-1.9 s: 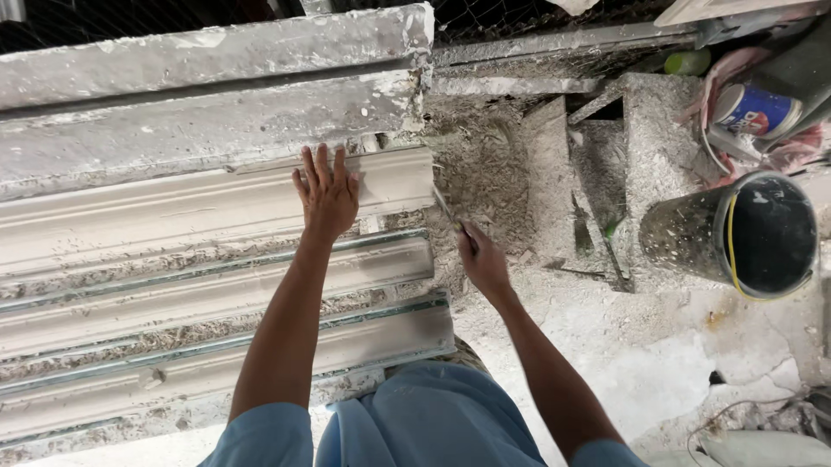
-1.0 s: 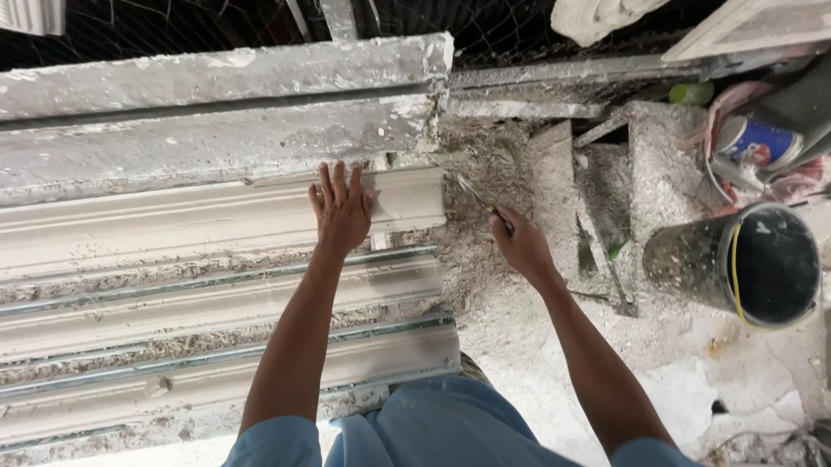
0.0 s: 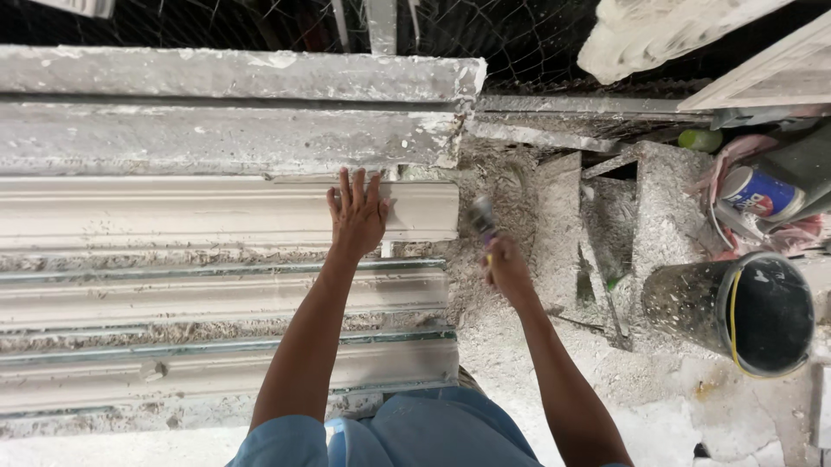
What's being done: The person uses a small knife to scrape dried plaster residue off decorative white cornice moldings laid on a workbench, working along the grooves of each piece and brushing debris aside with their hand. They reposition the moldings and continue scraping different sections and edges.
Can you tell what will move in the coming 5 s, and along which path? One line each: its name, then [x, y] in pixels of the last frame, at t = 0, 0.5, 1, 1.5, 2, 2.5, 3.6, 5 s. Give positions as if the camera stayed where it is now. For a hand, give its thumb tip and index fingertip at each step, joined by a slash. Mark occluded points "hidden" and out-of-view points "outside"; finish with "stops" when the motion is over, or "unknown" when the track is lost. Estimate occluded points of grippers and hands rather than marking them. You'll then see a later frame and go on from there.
small putty knife with purple and yellow handle: [486, 231] [459, 260] [459, 266] outside outside outside outside outside
left hand: [386, 201]/[377, 173] [388, 195]/[376, 168] [380, 274]/[362, 247] outside outside outside outside outside
right hand: [492, 242]/[488, 241] [476, 255]/[470, 255] [450, 299]/[456, 293] outside outside outside outside outside

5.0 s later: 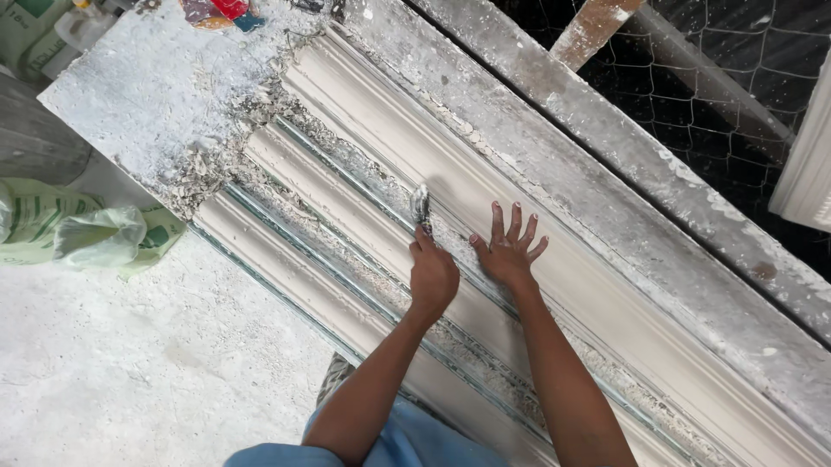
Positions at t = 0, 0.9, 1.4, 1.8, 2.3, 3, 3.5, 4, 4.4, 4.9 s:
small putty knife with purple and yellow handle: [423, 218] [414, 209] [364, 160] [335, 138] [304, 116] [293, 122] [380, 187] [414, 225] [531, 330] [535, 324]
left hand: [440, 250]/[414, 229] [426, 222]/[402, 204] [381, 177]/[352, 159] [356, 156]/[332, 143] [339, 142]/[304, 122] [305, 128]/[303, 122] [350, 191]/[366, 192] [384, 231]/[398, 230] [505, 331]/[517, 331] [506, 327]/[518, 323]
right hand: [470, 237]/[495, 205] [467, 238]/[490, 205] [468, 237]/[491, 205] [468, 238]/[494, 205] [473, 241]/[503, 209] [484, 311]/[513, 299] [478, 367]/[506, 359] [498, 406]/[526, 401] [497, 409]/[523, 404] [486, 400]/[506, 395]

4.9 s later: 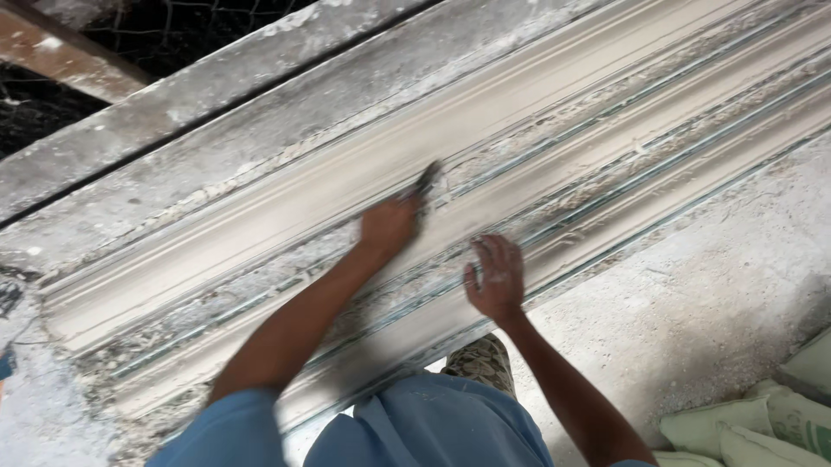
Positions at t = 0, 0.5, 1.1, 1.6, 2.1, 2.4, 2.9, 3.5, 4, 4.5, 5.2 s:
small putty knife with purple and yellow handle: [422, 185] [412, 189] [621, 82] [715, 34] [693, 48] outside [774, 6] outside outside outside outside
long white plaster cornice molding: [396, 156] [396, 156] [396, 156] [396, 156] [396, 156] [396, 156] [396, 156] [396, 156] [396, 156] [396, 156] outside
left hand: [412, 214]/[415, 200] [405, 212]/[414, 200] [615, 102]/[602, 107] [706, 65]/[696, 58] [683, 73]/[679, 62] [803, 8]/[792, 7] [777, 27]/[771, 9] outside outside outside outside
right hand: [470, 263]/[474, 242] [648, 174]/[655, 149] [644, 175]/[652, 150] [731, 122]/[707, 134] outside outside outside outside outside outside outside

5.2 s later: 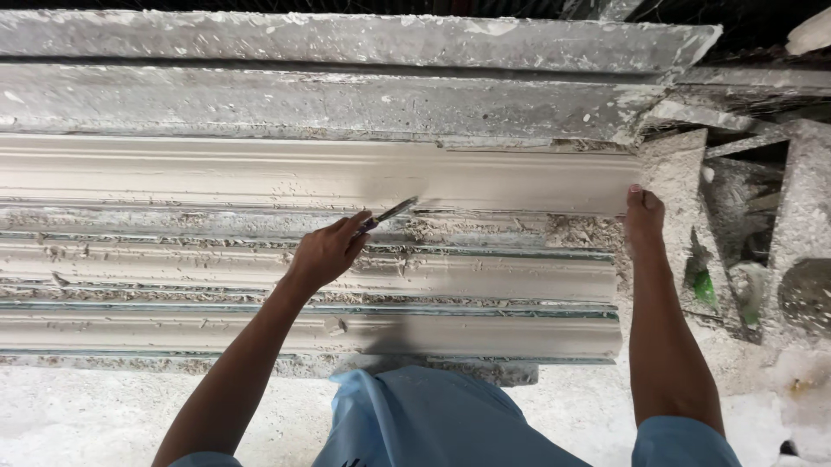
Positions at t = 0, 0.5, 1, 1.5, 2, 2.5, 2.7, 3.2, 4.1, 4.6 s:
small putty knife with purple and yellow handle: [383, 217] [389, 230] [375, 238] [382, 237] [460, 232] [502, 230] [474, 233] [473, 244] [398, 213] [439, 215]
long white plaster cornice molding: [318, 176] [324, 173] [320, 174] [347, 173] stops
left hand: [367, 239]/[367, 213] [359, 251]/[372, 234] [349, 248]/[368, 240] [367, 250]/[381, 240] [428, 242]/[443, 231] [468, 245]/[490, 234] [462, 251]/[483, 237] [439, 259]/[452, 241] [378, 229]/[390, 222] [423, 226]/[432, 222]
right hand: [632, 175]/[619, 185] [630, 170]/[618, 178] [622, 184]/[637, 183] [584, 288]/[614, 271] [580, 291]/[609, 271] stops

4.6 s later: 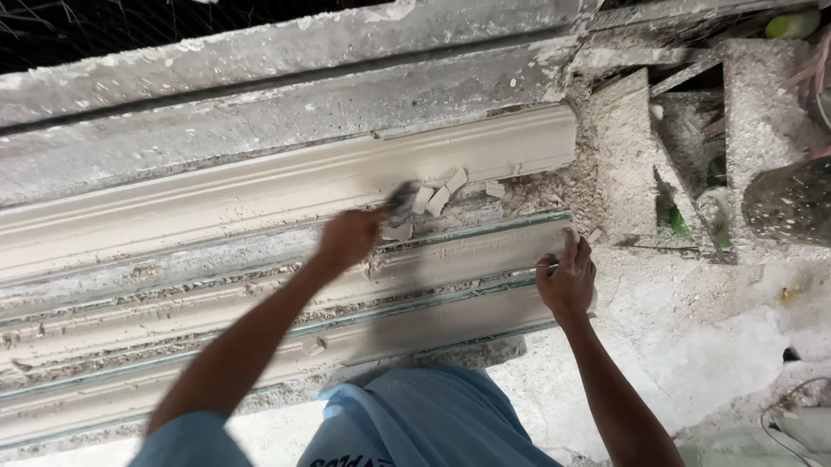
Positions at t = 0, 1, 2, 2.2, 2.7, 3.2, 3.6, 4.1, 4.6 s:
small putty knife with purple and yellow handle: [395, 206] [522, 177] [540, 173] [526, 177] [557, 169] [431, 208] [365, 239] [274, 304] outside
long white plaster cornice molding: [288, 185] [288, 185] [288, 185] [288, 185] [288, 185] [288, 185] [241, 189] outside outside
left hand: [381, 220]/[390, 215] [507, 196]/[508, 198] [525, 195]/[522, 195] [528, 193]/[528, 192] [545, 190]/[543, 189] [421, 232]/[410, 208] [363, 267]/[350, 249] [285, 322]/[263, 308] outside
right hand: [548, 255]/[569, 227] [541, 258]/[565, 230] [539, 258]/[568, 228] [543, 253]/[566, 224] [543, 256]/[568, 226] [569, 214]/[596, 193] [555, 130]/[577, 119] [506, 155]/[523, 124] [176, 371]/[178, 356]

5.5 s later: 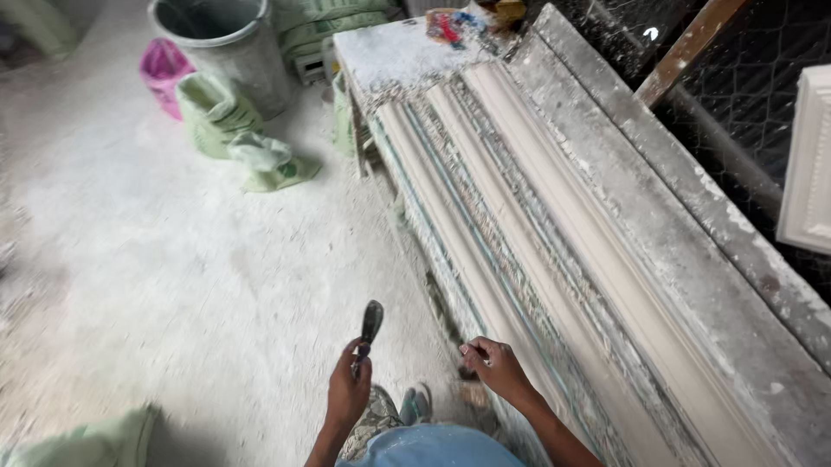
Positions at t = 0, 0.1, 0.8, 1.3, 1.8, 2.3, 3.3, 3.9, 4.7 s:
small putty knife with purple and yellow handle: [367, 335] [367, 299] [433, 147] [468, 150] [499, 120] [513, 138] [522, 152] [572, 227] [615, 283]
left hand: [366, 362]/[361, 343] [367, 320]/[362, 303] [430, 153]/[428, 150] [463, 159]/[466, 157] [487, 118]/[490, 116] [499, 123]/[517, 133] [510, 136]/[526, 148] [562, 209]/[567, 220] [608, 266]/[623, 280]
right hand: [468, 353]/[466, 353] [469, 318]/[466, 318] [438, 167]/[457, 158] [455, 160]/[475, 154] [526, 239]/[547, 235] [544, 293]/[571, 299] [566, 329]/[592, 333] [557, 329]/[583, 325] outside

